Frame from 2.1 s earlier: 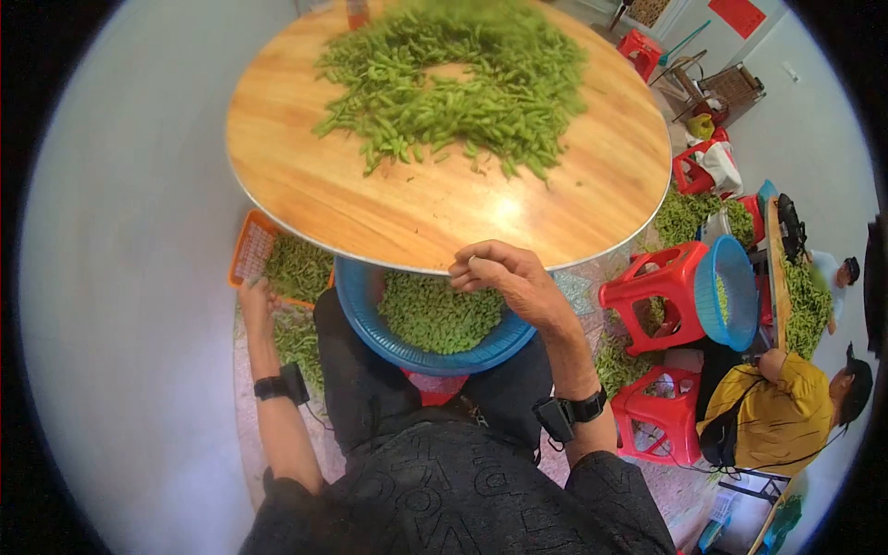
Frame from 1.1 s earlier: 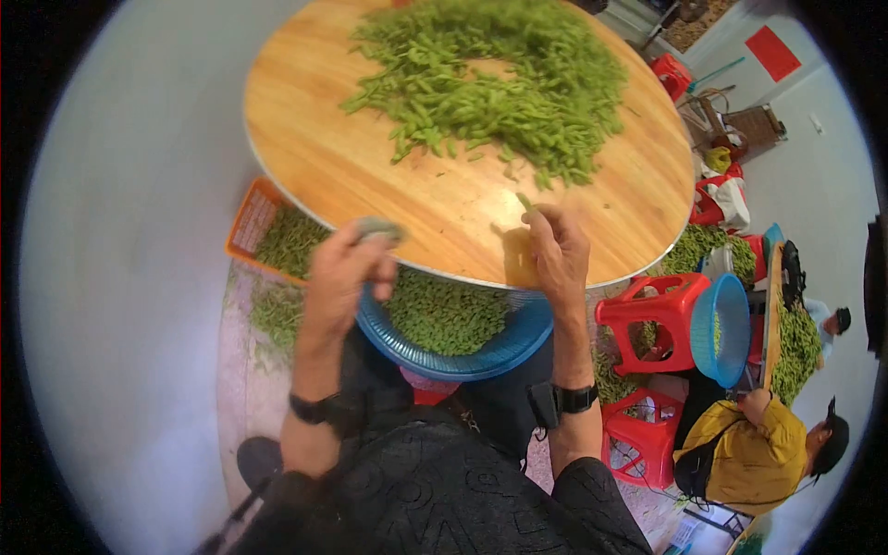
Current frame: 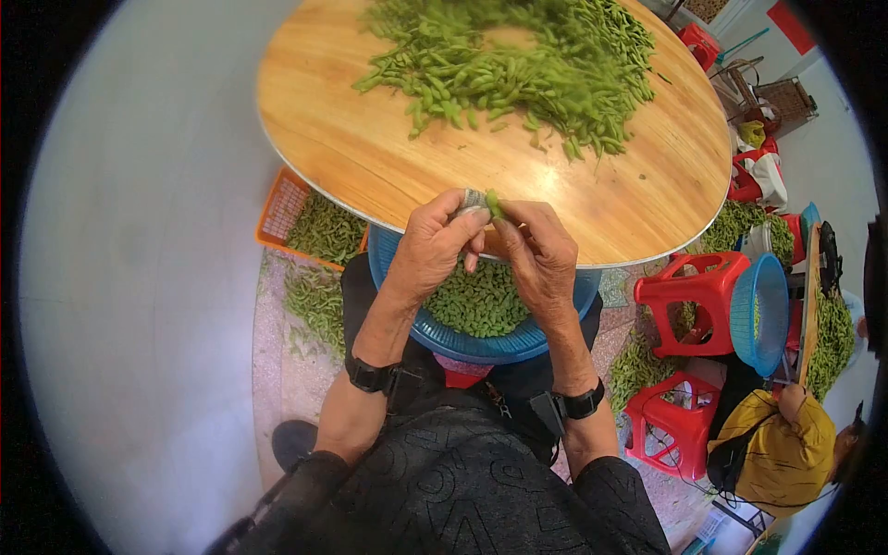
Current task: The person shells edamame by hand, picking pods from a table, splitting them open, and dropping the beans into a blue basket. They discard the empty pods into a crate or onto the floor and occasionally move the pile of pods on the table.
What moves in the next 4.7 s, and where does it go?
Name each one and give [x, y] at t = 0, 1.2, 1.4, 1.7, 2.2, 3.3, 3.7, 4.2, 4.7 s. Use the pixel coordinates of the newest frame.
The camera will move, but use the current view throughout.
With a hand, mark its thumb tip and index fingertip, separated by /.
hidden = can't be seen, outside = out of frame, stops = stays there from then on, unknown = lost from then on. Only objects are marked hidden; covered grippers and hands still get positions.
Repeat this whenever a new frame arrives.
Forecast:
left hand: [483, 212]/[486, 221] [481, 209]/[482, 221] [486, 214]/[488, 225] [483, 216]/[487, 224] [486, 205]/[483, 220] [496, 213]/[494, 224] [489, 210]/[489, 223] [493, 216]/[492, 222] [465, 205]/[469, 212]
right hand: [504, 224]/[504, 205] [505, 217]/[489, 214] [505, 220]/[495, 220] [515, 212]/[501, 224] [507, 197]/[492, 198] [513, 201]/[502, 210] [510, 203]/[500, 209] [511, 200]/[507, 212] [517, 217]/[494, 213]

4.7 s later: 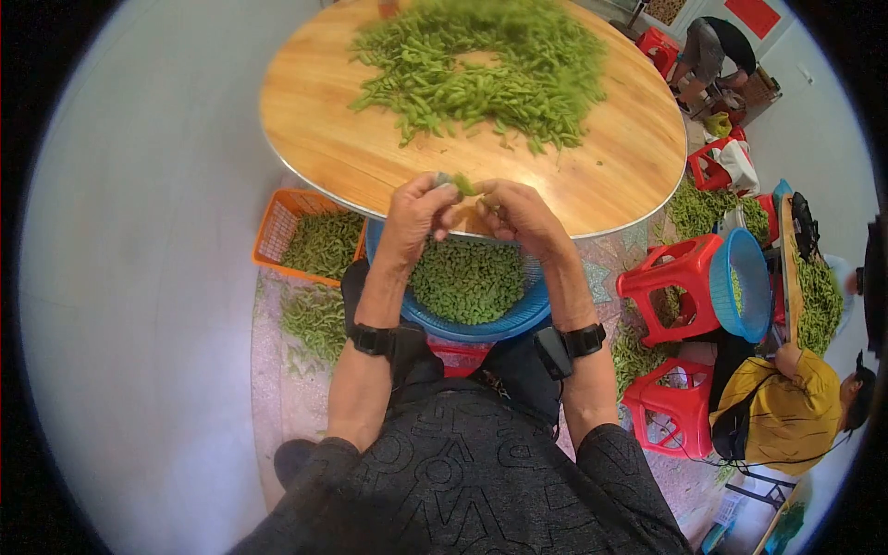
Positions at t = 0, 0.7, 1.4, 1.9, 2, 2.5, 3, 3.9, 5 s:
green edamame pod: [462, 185] [283, 243] hidden hidden hidden hidden hidden hidden hidden
green edamame pod: hidden hidden hidden [567, 147] [538, 153] [462, 192] [456, 188] [459, 192] [460, 210]
left hand: [451, 186]/[454, 193] [292, 243]/[292, 247] [302, 241]/[303, 240] [327, 218]/[333, 215] [369, 211]/[375, 205] [446, 193]/[456, 189] [447, 187]/[451, 186] [450, 199]/[455, 194] [450, 211]/[455, 209]
right hand: [492, 195]/[474, 195] [504, 244]/[480, 226] [559, 128]/[563, 132] [569, 146]/[562, 150] [546, 158]/[539, 162] [474, 207]/[466, 206] [458, 203]/[454, 198] [467, 211]/[463, 209] [474, 217]/[461, 234]

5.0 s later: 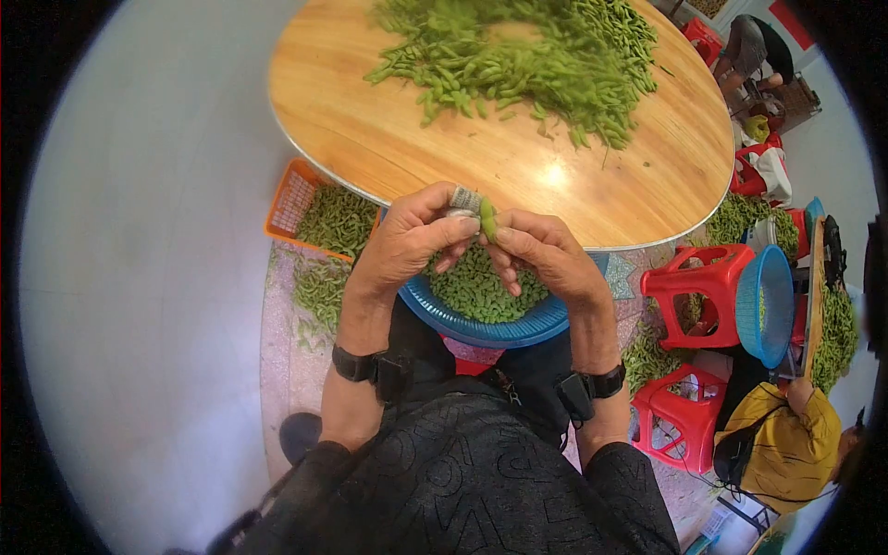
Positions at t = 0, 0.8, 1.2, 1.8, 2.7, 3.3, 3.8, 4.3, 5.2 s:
green edamame pod: [487, 218] [481, 200] [487, 192] [489, 183] [494, 174] [491, 174] [333, 191] hidden hidden
left hand: [474, 219]/[481, 216] [476, 205]/[477, 210] [478, 199]/[482, 201] [479, 191]/[482, 196] [487, 182]/[487, 189] [483, 177]/[486, 183] [327, 196]/[331, 191] [295, 230]/[296, 232] [419, 189]/[429, 186]
right hand: [503, 229]/[486, 247] [488, 224]/[485, 194] [499, 206]/[486, 195] [506, 189]/[496, 203] [503, 179]/[498, 182] [497, 179]/[491, 191] [540, 223]/[514, 199] [570, 203]/[558, 184] [592, 142]/[593, 135]

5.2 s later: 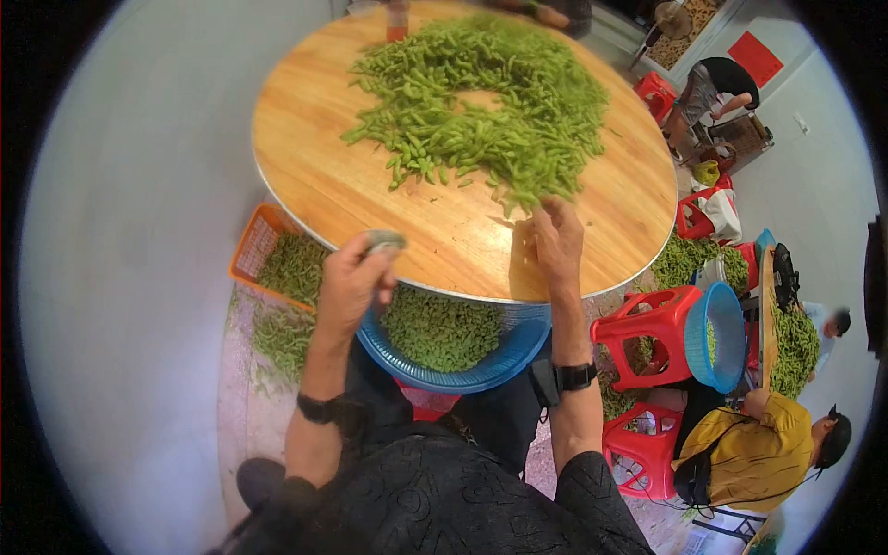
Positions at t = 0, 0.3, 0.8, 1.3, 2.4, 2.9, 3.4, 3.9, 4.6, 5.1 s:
green edamame pod: [538, 205] [478, 235] [461, 242] [463, 244] [462, 248] [460, 244] [462, 249] stops
left hand: [390, 249]/[398, 247] [461, 248]/[468, 253] [451, 249]/[456, 254] [454, 252]/[460, 255] [455, 258]/[460, 260] [453, 252]/[452, 263] [453, 256]/[455, 263] [457, 253]/[453, 263] [454, 250]/[449, 263] [454, 247]/[452, 258]
right hand: [538, 208]/[540, 201] [488, 250]/[491, 238] [473, 265]/[477, 254] [473, 268]/[476, 251] [474, 266]/[475, 251] [468, 267]/[469, 244] [472, 262]/[459, 256] [472, 257]/[459, 263] [471, 255]/[458, 264] [473, 249]/[463, 262]

